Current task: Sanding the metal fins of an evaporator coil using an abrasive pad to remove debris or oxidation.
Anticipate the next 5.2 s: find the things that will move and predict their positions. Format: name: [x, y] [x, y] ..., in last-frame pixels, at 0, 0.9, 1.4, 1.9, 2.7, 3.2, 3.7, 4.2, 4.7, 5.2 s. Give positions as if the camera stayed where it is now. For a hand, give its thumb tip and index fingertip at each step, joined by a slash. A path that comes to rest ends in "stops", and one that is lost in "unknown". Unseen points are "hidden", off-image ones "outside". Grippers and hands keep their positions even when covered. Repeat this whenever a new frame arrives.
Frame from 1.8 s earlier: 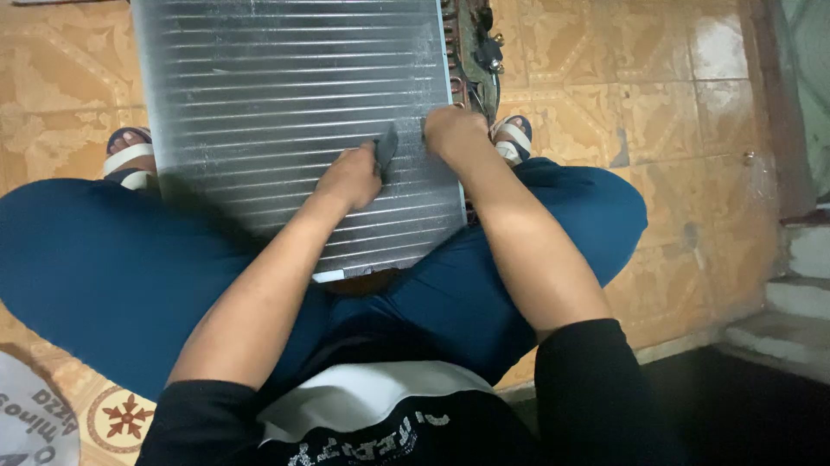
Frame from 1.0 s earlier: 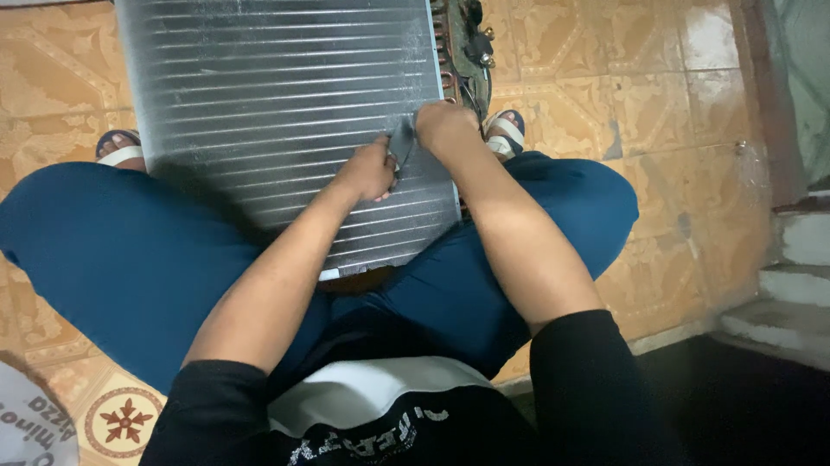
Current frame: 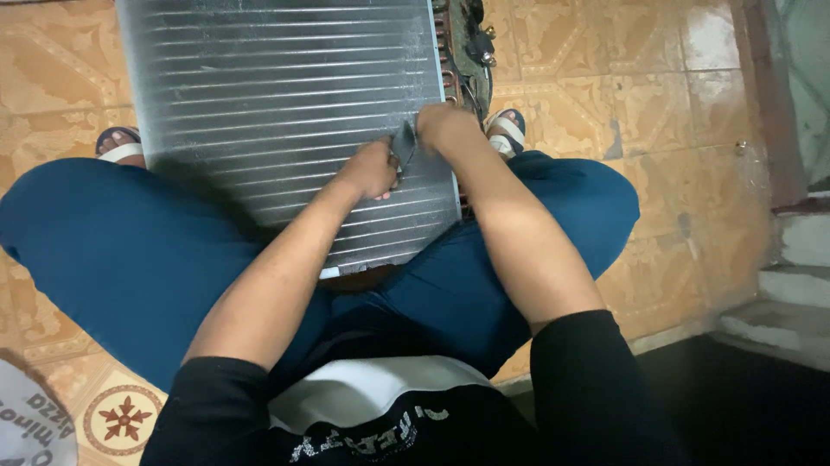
flat gray scraper blade: [403, 142] [402, 139] [403, 141] [402, 142] [406, 145] [390, 131] [377, 130] [380, 130] stops
left hand: [394, 161]/[393, 154] [390, 158]/[392, 150] [390, 158]/[390, 146] [387, 157]/[390, 149] [393, 160]/[399, 150] [382, 148]/[383, 141] [368, 149]/[367, 141] [371, 151]/[370, 141] stops
right hand: [436, 149]/[438, 138] [441, 131]/[443, 127] [443, 141]/[443, 138] [444, 140]/[444, 138] [431, 137]/[436, 139] [448, 125]/[445, 133] [448, 138]/[444, 136] [435, 146]/[431, 143] stops

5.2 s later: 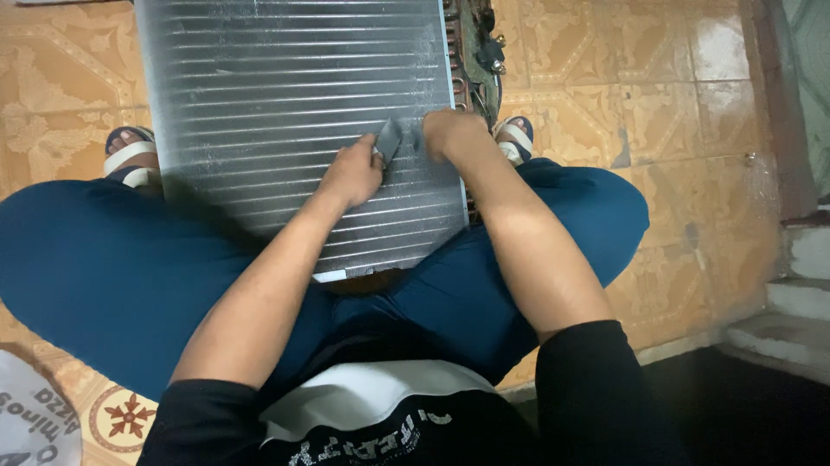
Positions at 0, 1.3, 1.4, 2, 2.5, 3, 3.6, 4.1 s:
flat gray scraper blade: [418, 136] [419, 130] [419, 123] [419, 114] [418, 97] [416, 114] [416, 123] [415, 126]
right hand: [445, 151]/[442, 146] [447, 145]/[445, 142] [445, 133]/[441, 132] [440, 128]/[439, 133] [434, 112]/[431, 107] [435, 135]/[427, 121] [438, 137]/[434, 136] [440, 141]/[436, 137]

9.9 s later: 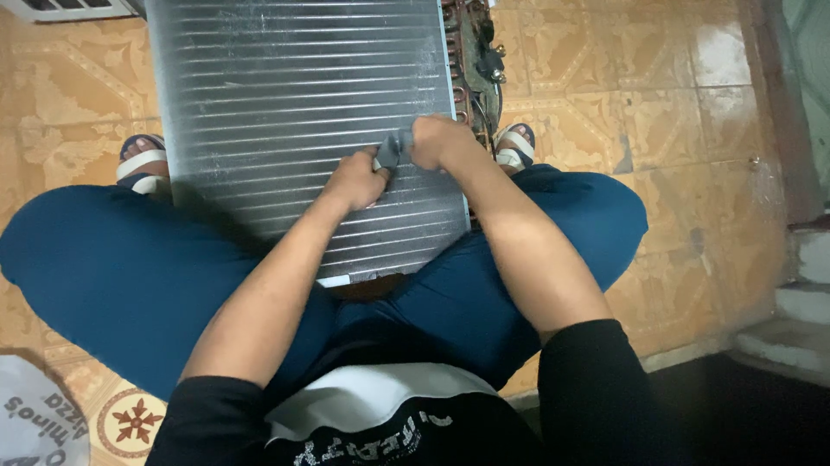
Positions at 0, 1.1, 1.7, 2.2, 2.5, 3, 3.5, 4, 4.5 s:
right hand: [420, 154]/[428, 160] [416, 142]/[428, 144] [422, 145]/[425, 149] [424, 144]/[426, 148] [420, 141]/[428, 147] [424, 146]/[430, 147] [419, 138]/[429, 147] [414, 149]/[418, 145] [419, 134]/[424, 130]

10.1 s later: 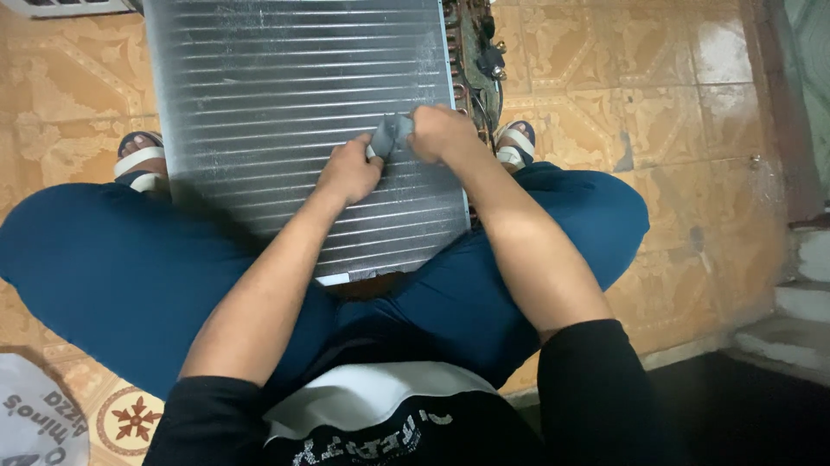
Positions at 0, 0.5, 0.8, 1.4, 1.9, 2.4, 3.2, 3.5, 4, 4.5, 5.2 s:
right hand: [415, 141]/[422, 137] [415, 138]/[423, 139] [417, 137]/[426, 141] [418, 138]/[426, 142] [425, 142]/[428, 146] [426, 141]/[427, 147] [412, 137]/[418, 136] [419, 140]/[427, 142] [418, 144]/[429, 153] [434, 149]/[434, 149] [434, 143]/[434, 138]

